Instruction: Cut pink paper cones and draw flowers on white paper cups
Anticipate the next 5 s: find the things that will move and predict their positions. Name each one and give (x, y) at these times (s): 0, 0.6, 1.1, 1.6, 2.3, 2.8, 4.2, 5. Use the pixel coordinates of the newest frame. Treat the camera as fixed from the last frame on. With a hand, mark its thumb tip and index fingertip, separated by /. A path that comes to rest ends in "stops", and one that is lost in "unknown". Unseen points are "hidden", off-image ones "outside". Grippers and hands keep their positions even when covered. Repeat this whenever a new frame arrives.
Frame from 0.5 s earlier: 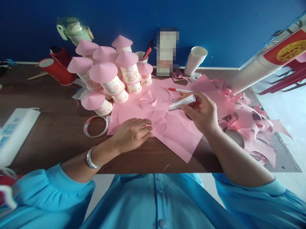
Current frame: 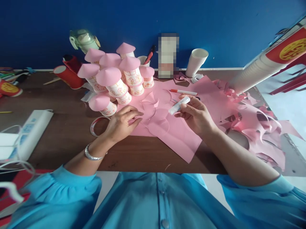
white glue stick: (179, 105) (178, 111) (176, 111) (165, 120) (166, 117) (167, 117) (162, 115) (169, 112)
left hand: (140, 117)/(143, 114) (134, 125)/(139, 120) (125, 122)/(127, 121) (165, 125)/(164, 113) (161, 121)/(162, 110) (154, 118)/(165, 108) (163, 116)/(158, 116) (139, 122)/(138, 109)
right hand: (180, 105)/(181, 100) (183, 104)/(182, 112) (179, 109)/(176, 106) (175, 114)/(170, 122) (172, 117)/(167, 119) (173, 116)/(171, 126) (166, 124)/(166, 118) (175, 117)/(174, 114)

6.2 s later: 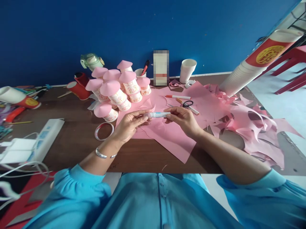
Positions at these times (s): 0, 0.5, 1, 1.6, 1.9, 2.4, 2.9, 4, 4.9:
white glue stick: (159, 114) (162, 110) (177, 102) stops
pink paper circle shaped into a cone: (155, 128) (155, 128) (157, 128) (159, 116) (161, 99) (158, 111) (159, 118) (160, 121) (161, 121)
left hand: (148, 117)/(150, 111) (153, 123)/(153, 107) (152, 134)/(155, 119) (155, 115)/(150, 110) (156, 107)/(148, 100) (155, 110)/(151, 114) (159, 116)/(153, 120) (161, 117)/(155, 121) (161, 117)/(157, 121)
right hand: (166, 114)/(164, 113) (169, 111)/(168, 109) (178, 105)/(176, 101) (166, 118)/(167, 109) (168, 110)/(170, 107) (163, 116)/(168, 120) (160, 116)/(168, 122) (160, 117)/(167, 122) (162, 114)/(162, 116)

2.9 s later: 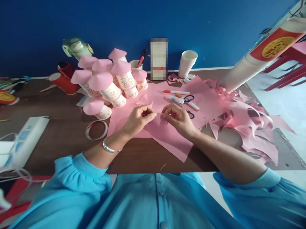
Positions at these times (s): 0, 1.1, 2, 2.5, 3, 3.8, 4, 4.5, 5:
pink paper circle shaped into a cone: (158, 116) (160, 119) (160, 119) (160, 120) (160, 120) (157, 121) (156, 121) (155, 125) (154, 124)
left hand: (157, 114)/(151, 118) (160, 114)/(153, 119) (160, 115)/(155, 118) (160, 117)/(154, 121) (160, 116)/(153, 120) (159, 115)/(152, 120) (157, 112)/(152, 118) (164, 117)/(156, 121) (161, 113)/(155, 117)
right hand: (159, 113)/(167, 120) (159, 115)/(166, 119) (161, 111)/(161, 114) (154, 125)/(166, 127) (154, 127)/(166, 127) (157, 121)/(163, 126) (158, 119)/(165, 125) (157, 120)/(166, 125) (156, 121)/(166, 126)

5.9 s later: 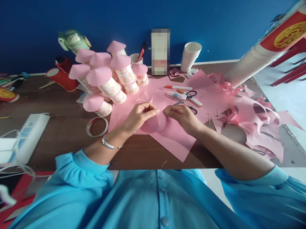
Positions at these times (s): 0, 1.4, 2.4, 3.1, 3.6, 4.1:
pink paper circle shaped into a cone: (156, 121) (159, 115) (159, 115) (156, 113) stops
left hand: (161, 111)/(154, 115) (161, 116)/(158, 105) (159, 111)/(156, 104) (149, 102)/(146, 95) (157, 106)/(159, 108) (159, 109)/(160, 110)
right hand: (162, 110)/(169, 119) (164, 108)/(169, 116) (165, 106)/(168, 118) (166, 107)/(167, 115) (169, 105)/(168, 111) (167, 107)/(167, 114)

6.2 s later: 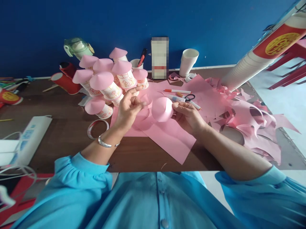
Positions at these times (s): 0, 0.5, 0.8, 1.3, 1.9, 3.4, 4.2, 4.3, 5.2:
pink paper circle shaped into a cone: (162, 109) (156, 121) (156, 121) (156, 120) (156, 122) (153, 124) (128, 119) (126, 118) (127, 122)
left hand: (147, 103)/(142, 89) (161, 114)/(156, 118) (159, 115)/(152, 120) (157, 113)/(150, 119) (158, 116)/(149, 120) (158, 113)/(155, 118) (125, 113)/(121, 109) (122, 114)/(118, 109) (122, 127)/(124, 118)
right hand: (173, 104)/(176, 111) (161, 116)/(165, 122) (163, 111)/(164, 121) (162, 114)/(163, 121) (159, 118)/(164, 123) (158, 119)/(165, 124) (158, 119)/(160, 123) (158, 120)/(160, 123) (158, 125)/(156, 126)

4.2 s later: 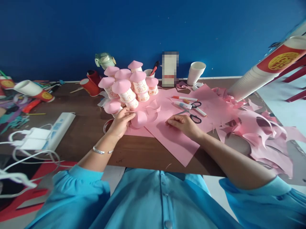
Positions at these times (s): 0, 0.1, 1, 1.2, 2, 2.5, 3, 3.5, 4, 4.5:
white glue stick: (184, 105) (184, 105) (184, 105) (184, 105) (184, 105) (184, 105) (191, 99) (195, 97) hidden hidden
black-handled scissors: (191, 111) (191, 111) (191, 111) (191, 111) (191, 111) (191, 111) (199, 103) (202, 101) (210, 102) (210, 102)
pink paper sheet with cut edge: (177, 141) (177, 141) (177, 141) (177, 141) (186, 140) (189, 138) (192, 132) (195, 129) (191, 131) (191, 131)
left hand: (137, 114)/(134, 110) (135, 115)/(131, 111) (133, 127)/(135, 118) (139, 124)/(143, 116) (148, 120)/(150, 109) (162, 136)/(168, 122) (173, 151)/(176, 125) (182, 142)/(177, 119) (178, 128)/(177, 116) (156, 103)/(177, 106)
right hand: (166, 121)/(167, 125) (166, 122)/(167, 126) (166, 127)/(164, 128) (164, 130)/(162, 127) (174, 148)/(162, 131) (178, 134)/(169, 124) (197, 105)/(192, 98) (199, 100)/(196, 96) (184, 104)/(181, 95) (175, 107)/(171, 96)

